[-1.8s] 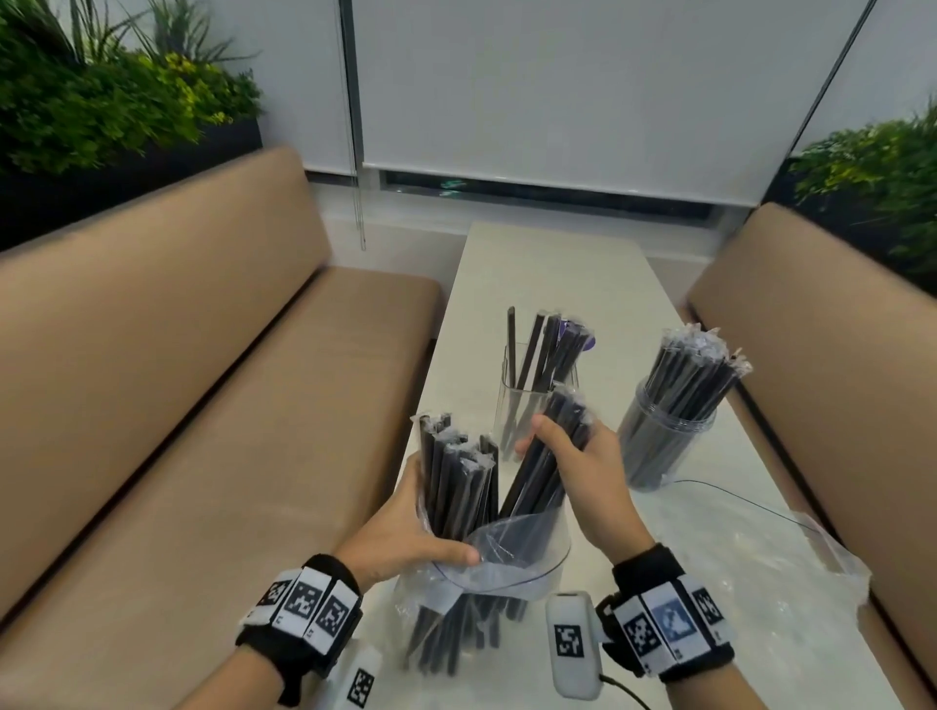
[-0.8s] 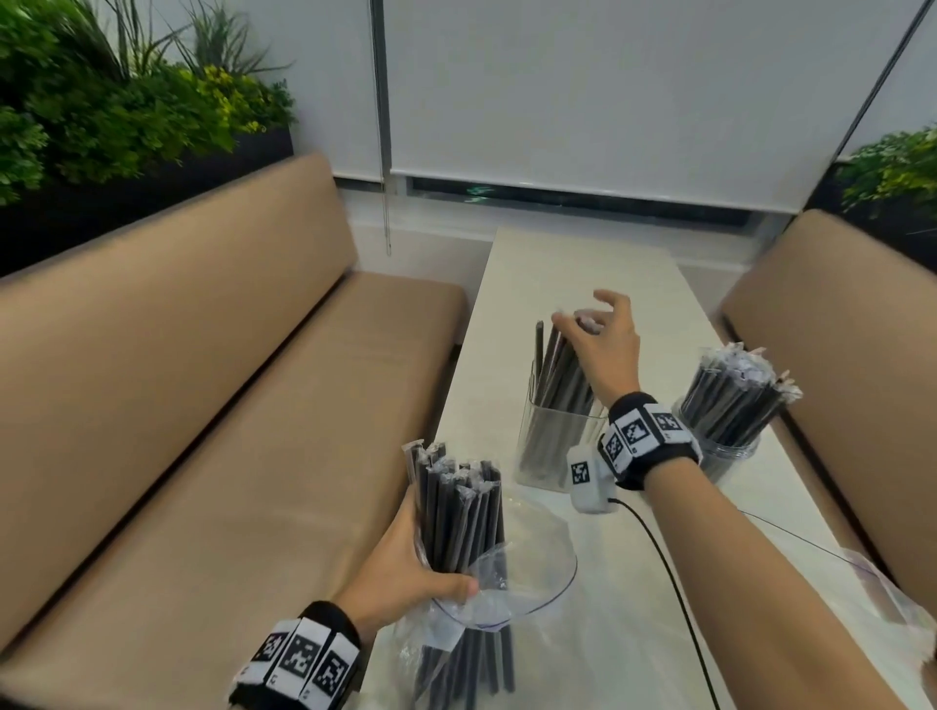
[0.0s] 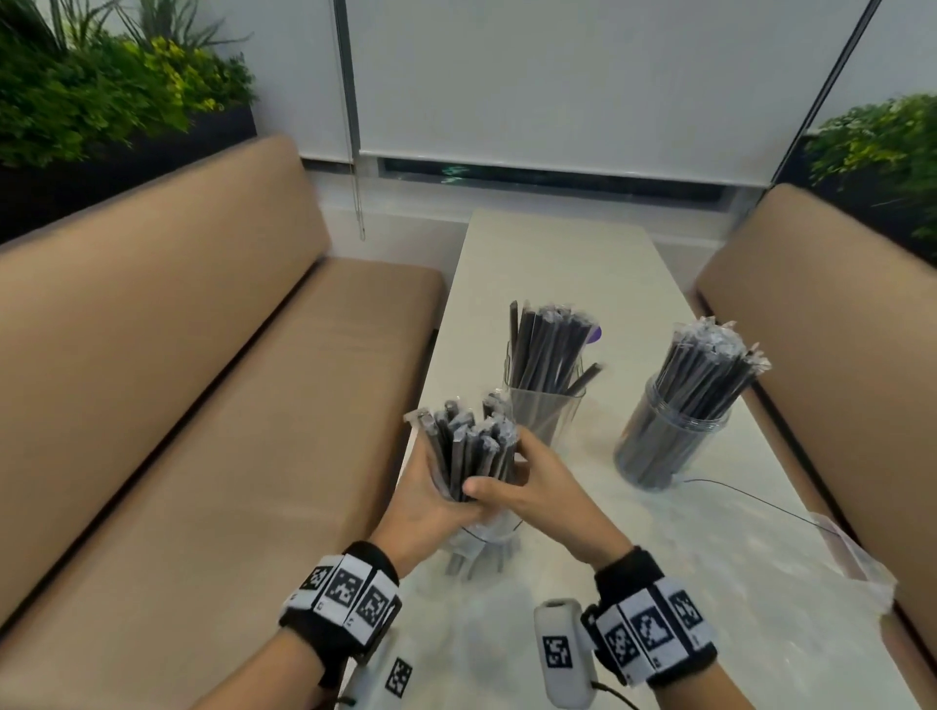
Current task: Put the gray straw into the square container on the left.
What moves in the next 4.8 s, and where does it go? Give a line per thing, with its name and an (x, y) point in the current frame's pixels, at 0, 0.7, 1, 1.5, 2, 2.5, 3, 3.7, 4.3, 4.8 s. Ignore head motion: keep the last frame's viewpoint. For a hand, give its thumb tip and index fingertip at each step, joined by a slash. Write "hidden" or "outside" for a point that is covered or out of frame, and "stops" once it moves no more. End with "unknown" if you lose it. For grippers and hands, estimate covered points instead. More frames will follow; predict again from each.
second bunch of gray wrapped straws: (490, 461) (536, 480) (552, 462) (533, 482) (596, 342) (585, 328) (571, 344) (554, 360) hidden hidden
third bunch of gray wrapped straws: (451, 476) (473, 494) (463, 501) (456, 523) (439, 533) (420, 539) (410, 539) (406, 542) (414, 557) (443, 523)
clear zip bag with dark seal: (483, 556) (498, 569) (502, 570) (484, 594) (480, 589) (466, 584) (461, 587) (450, 593) (458, 608) (465, 594)
left hand: (492, 512)/(471, 434) (504, 537)/(475, 441) (491, 545)/(467, 454) (473, 550)/(476, 483) (461, 548)/(463, 496) (446, 555)/(444, 490) (437, 561)/(426, 490) (427, 568)/(427, 511) (436, 581)/(433, 520) (463, 544)/(464, 480)
right hand: (462, 483)/(478, 428) (527, 445)/(534, 441) (552, 419)/(553, 411) (519, 436)/(513, 417) (599, 271)/(604, 270) (581, 279)/(598, 268) (558, 300)/(611, 257) (524, 345)/(583, 281) (510, 251)/(525, 277) (449, 463)/(469, 453)

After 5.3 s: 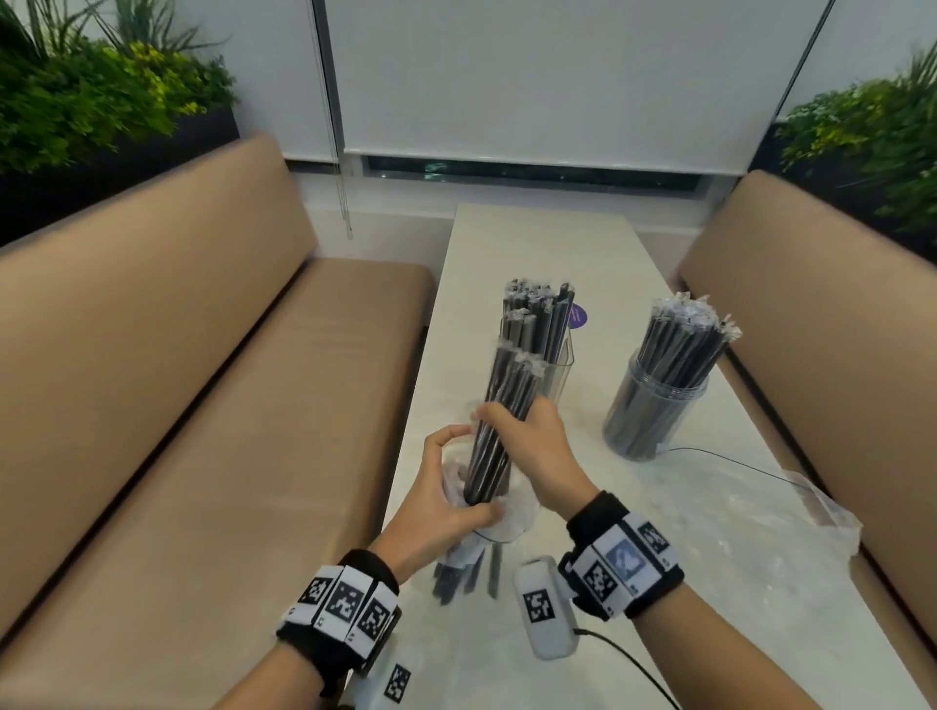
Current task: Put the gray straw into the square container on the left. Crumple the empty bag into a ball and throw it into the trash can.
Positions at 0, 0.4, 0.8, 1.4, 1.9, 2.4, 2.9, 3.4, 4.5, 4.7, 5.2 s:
third bunch of gray wrapped straws: (495, 451) (600, 268) (574, 247) hidden hidden hidden hidden hidden hidden hidden hidden
clear zip bag with dark seal: (483, 534) (517, 582) stops
second clear zip bag: (761, 534) (761, 534) (761, 534) (761, 534) (761, 534) (761, 534) (761, 534) (761, 534) (761, 534) (761, 534) outside
left hand: (503, 508)/(479, 429) (497, 506)/(463, 469) (329, 514)/(326, 507) unknown
right hand: (486, 411)/(489, 419) (610, 212)/(611, 208) (573, 199)/(600, 184) unknown

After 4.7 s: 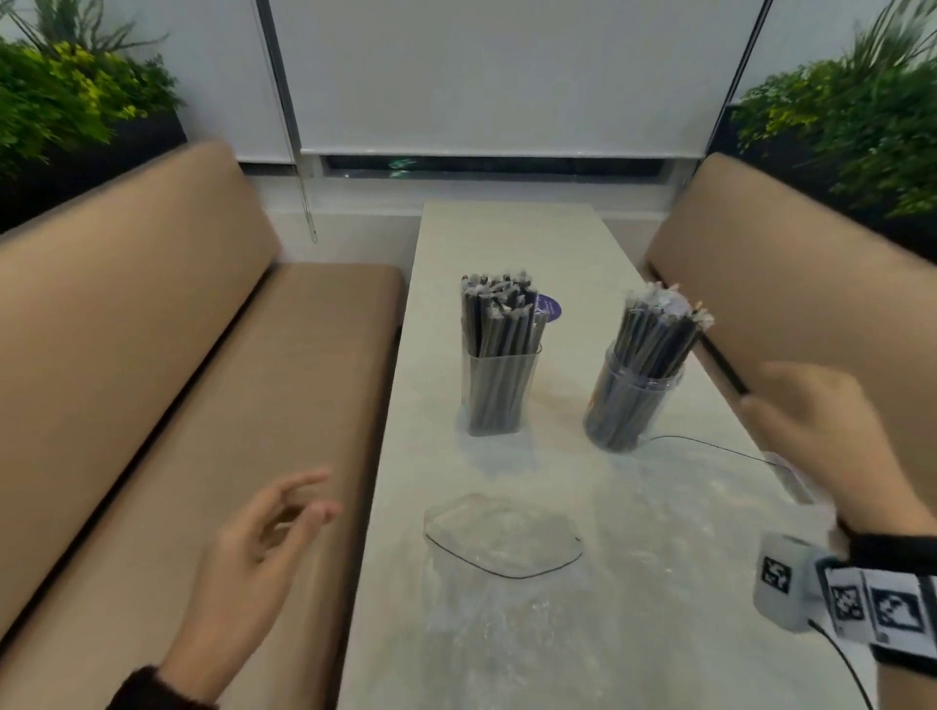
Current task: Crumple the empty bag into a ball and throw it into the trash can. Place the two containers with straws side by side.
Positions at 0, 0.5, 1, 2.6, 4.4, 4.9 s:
clear zip bag with dark seal: (508, 593) (508, 593) hidden (613, 614) hidden outside
second clear zip bag: (703, 527) (841, 524) (642, 507) (622, 585) hidden outside

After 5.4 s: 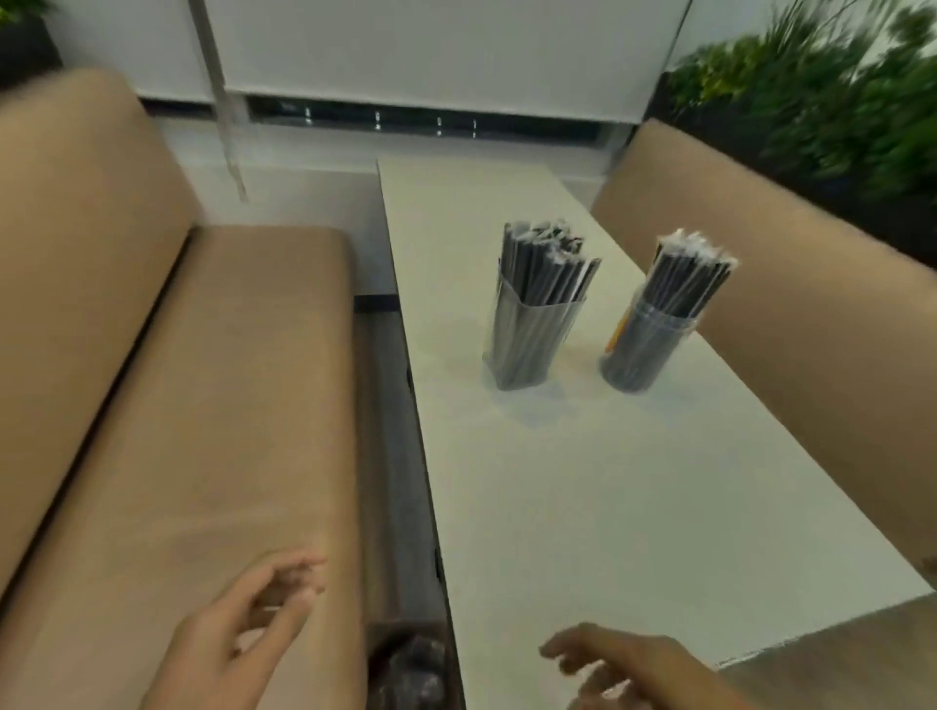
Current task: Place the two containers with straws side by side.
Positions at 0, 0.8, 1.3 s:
round clear container of straws: (644, 344) (644, 346) (599, 302)

